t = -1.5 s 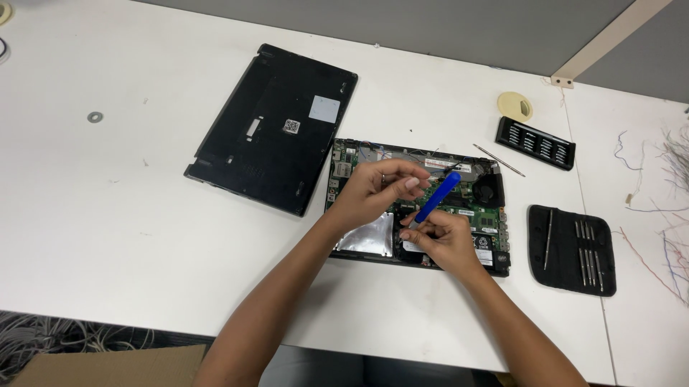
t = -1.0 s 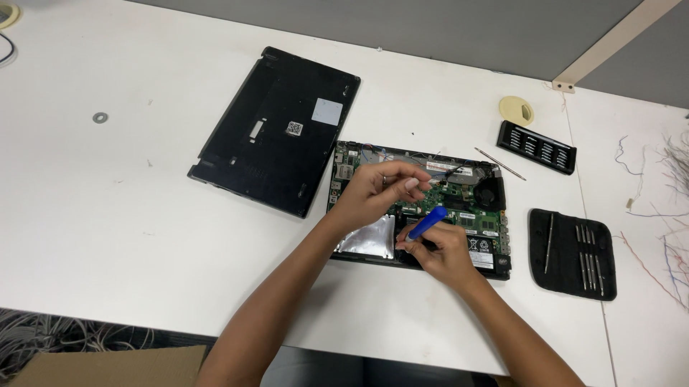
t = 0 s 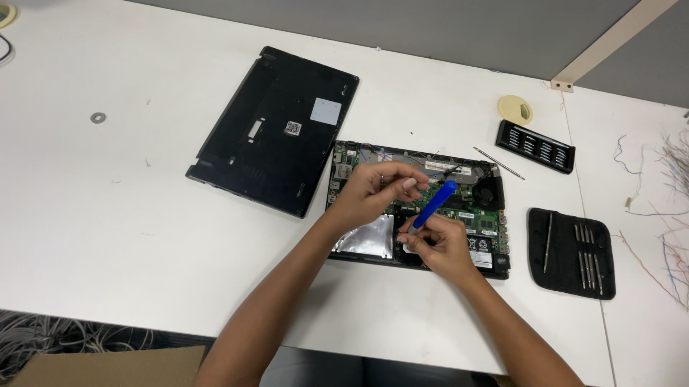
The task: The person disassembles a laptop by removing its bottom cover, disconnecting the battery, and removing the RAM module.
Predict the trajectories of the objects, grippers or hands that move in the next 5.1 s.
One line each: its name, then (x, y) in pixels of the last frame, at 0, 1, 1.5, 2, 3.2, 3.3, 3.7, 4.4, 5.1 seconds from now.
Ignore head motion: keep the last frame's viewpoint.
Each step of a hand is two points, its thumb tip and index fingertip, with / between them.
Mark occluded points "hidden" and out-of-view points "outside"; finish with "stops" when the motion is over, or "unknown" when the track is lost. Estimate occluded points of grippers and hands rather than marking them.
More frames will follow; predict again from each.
blue-handled screwdriver: (425, 214) (417, 217) (413, 208) (436, 209) (448, 207) (449, 200) (409, 231) (419, 226) (422, 222)
left hand: (413, 181)/(425, 179) (427, 220)/(438, 197) (425, 206)/(428, 186) (414, 189)/(422, 175) (410, 212)/(414, 204) (403, 215)/(410, 208) (375, 205)/(400, 187) (380, 264)/(390, 240) (386, 272)/(399, 256)
right hand: (403, 235)/(404, 231) (408, 240)/(403, 233) (410, 234)/(409, 214) (414, 229)/(417, 215) (418, 228)/(421, 219) (426, 224)/(427, 221) (395, 263)/(411, 238) (411, 256)/(417, 248) (411, 255)/(422, 248)

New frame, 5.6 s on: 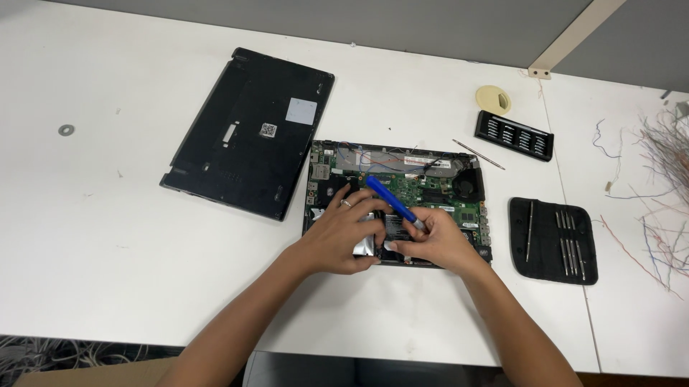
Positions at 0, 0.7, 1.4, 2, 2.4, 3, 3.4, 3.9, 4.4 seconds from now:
blue-handled screwdriver: (403, 211) (449, 243) (425, 247) (424, 234) (427, 227) (451, 212) (459, 209) (468, 207) (476, 209)
tiny black screw: hidden hidden hidden hidden hidden (391, 237) (397, 225) (401, 216) (390, 132)
left hand: (370, 262)/(373, 244) (384, 236)/(382, 232) (391, 226)/(386, 223) (391, 228)/(386, 224) (391, 228)/(387, 222) (377, 243)/(400, 227) (393, 243)/(398, 215) (398, 220)/(397, 215) (385, 133)/(385, 128)
right hand: (391, 248)/(415, 238) (414, 247)/(414, 240) (395, 248)/(398, 241) (396, 238)/(398, 238) (401, 234)/(402, 235) (437, 212)/(427, 219) (445, 206)/(433, 212) (454, 202)/(442, 207) (460, 204)/(450, 207)

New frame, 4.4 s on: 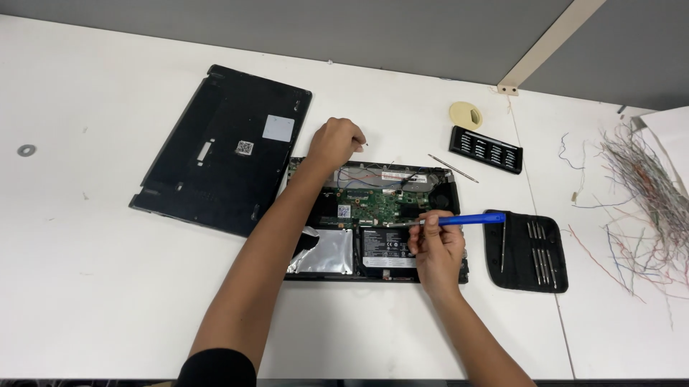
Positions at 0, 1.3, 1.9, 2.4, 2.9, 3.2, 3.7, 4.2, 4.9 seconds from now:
blue-handled screwdriver: (449, 220) (478, 210) (467, 213) (479, 222) (491, 234) (492, 245) (490, 244) (491, 243) (487, 236)
tiny black screw: (366, 144) (337, 141) stops
left hand: (361, 146)/(361, 140) (371, 206)/(375, 205) (358, 294)/(383, 233) (348, 289)/(383, 224) (350, 291)/(381, 223) (348, 291)/(379, 226) (350, 292)/(376, 229) (352, 293)/(377, 232) (506, 232)/(530, 208)
right hand: (433, 216)/(424, 219) (463, 214)/(448, 215) (446, 219)/(450, 203) (460, 226)/(466, 208) (473, 234)/(487, 219) (474, 244)/(487, 232) (471, 244)/(483, 234) (471, 243)/(482, 235) (470, 243)/(473, 236)

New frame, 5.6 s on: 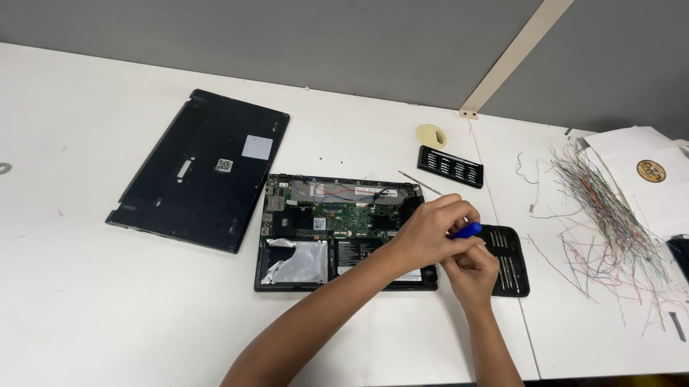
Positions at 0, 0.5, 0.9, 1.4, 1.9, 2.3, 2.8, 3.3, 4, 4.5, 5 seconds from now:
blue-handled screwdriver: (458, 235) (466, 241) (469, 238) (471, 237) (473, 238) (471, 236) (472, 238) (467, 230) (460, 214) (460, 211) (384, 152)
tiny black screw: hidden hidden hidden hidden hidden hidden hidden hidden (432, 260) (432, 260) (431, 215)
left hand: (478, 247)/(475, 223) (470, 245)/(484, 225) (468, 244)/(496, 222) (467, 245)/(497, 228) (481, 248)/(499, 224) (476, 244)/(492, 218) (468, 243)/(495, 223) (467, 235)/(482, 212) (466, 219)/(479, 194) (467, 216)/(478, 190) (394, 145)/(398, 122)
right hand: (437, 251)/(447, 250) (440, 251)/(448, 240) (449, 253)/(453, 241) (449, 252)/(449, 244) (449, 251)/(453, 243) (446, 252)/(454, 242) (448, 252)/(452, 244) (450, 252)/(456, 235) (436, 267)/(432, 257) (435, 270)/(437, 261) (433, 220)/(434, 217)

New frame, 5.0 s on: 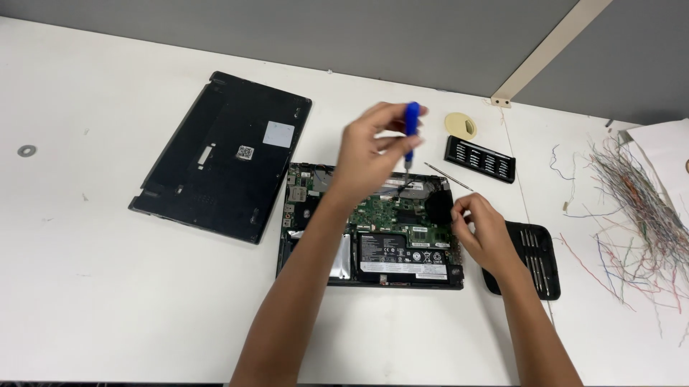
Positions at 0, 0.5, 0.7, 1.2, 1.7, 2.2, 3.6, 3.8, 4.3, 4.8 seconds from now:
blue-handled screwdriver: (410, 145) (354, 114) (357, 116) (404, 149) (471, 213) (428, 215) stops
tiny black screw: (454, 212) (386, 144) (377, 148) (381, 152) (387, 158) stops
left hand: (421, 138)/(427, 114) (363, 104)/(354, 81) (366, 108)/(358, 83) (421, 141)/(414, 116) (411, 192)/(413, 178) (338, 241)/(353, 234) (356, 264)/(352, 259) (349, 258)/(353, 244) (354, 250)/(356, 238) (355, 253)/(360, 251)
right hand: (456, 217)/(458, 215) (383, 152)/(395, 154) (376, 149)/(388, 151) (423, 181)/(409, 179) (442, 227)/(443, 219) (431, 233)/(425, 241) (432, 232)/(424, 237) stops

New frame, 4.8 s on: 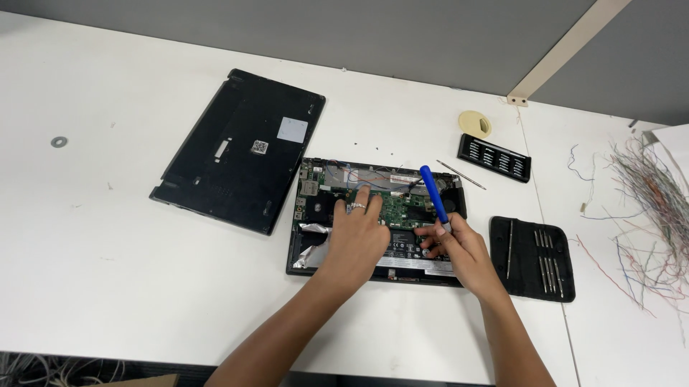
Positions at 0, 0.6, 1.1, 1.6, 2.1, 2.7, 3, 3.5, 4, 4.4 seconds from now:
blue-handled screwdriver: (437, 204) (441, 201) (441, 202) (467, 198) (521, 188) (517, 187) (513, 188) (500, 193) (509, 187) (521, 205)
black laptop battery with white label: (411, 254) (411, 254) (418, 244) (416, 244) (410, 210) (331, 156) (323, 157) (301, 160) (293, 171) (297, 170)
left hand: (362, 246)/(366, 243) (360, 233)/(358, 223) (369, 229)/(374, 214) (389, 227)/(381, 197) (365, 200)/(368, 191) (297, 159)/(292, 150) (291, 159)/(286, 152) (288, 182)/(275, 157) (276, 192)/(267, 169) (275, 193)/(267, 175)
right hand: (438, 225)/(431, 229) (443, 223)/(435, 227) (440, 222)/(432, 227) (462, 214)/(455, 218) (504, 206)/(499, 206) (500, 205)/(494, 207) (497, 207)/(491, 207) (490, 212)/(484, 217) (501, 203)/(479, 208) (498, 203)/(484, 202)

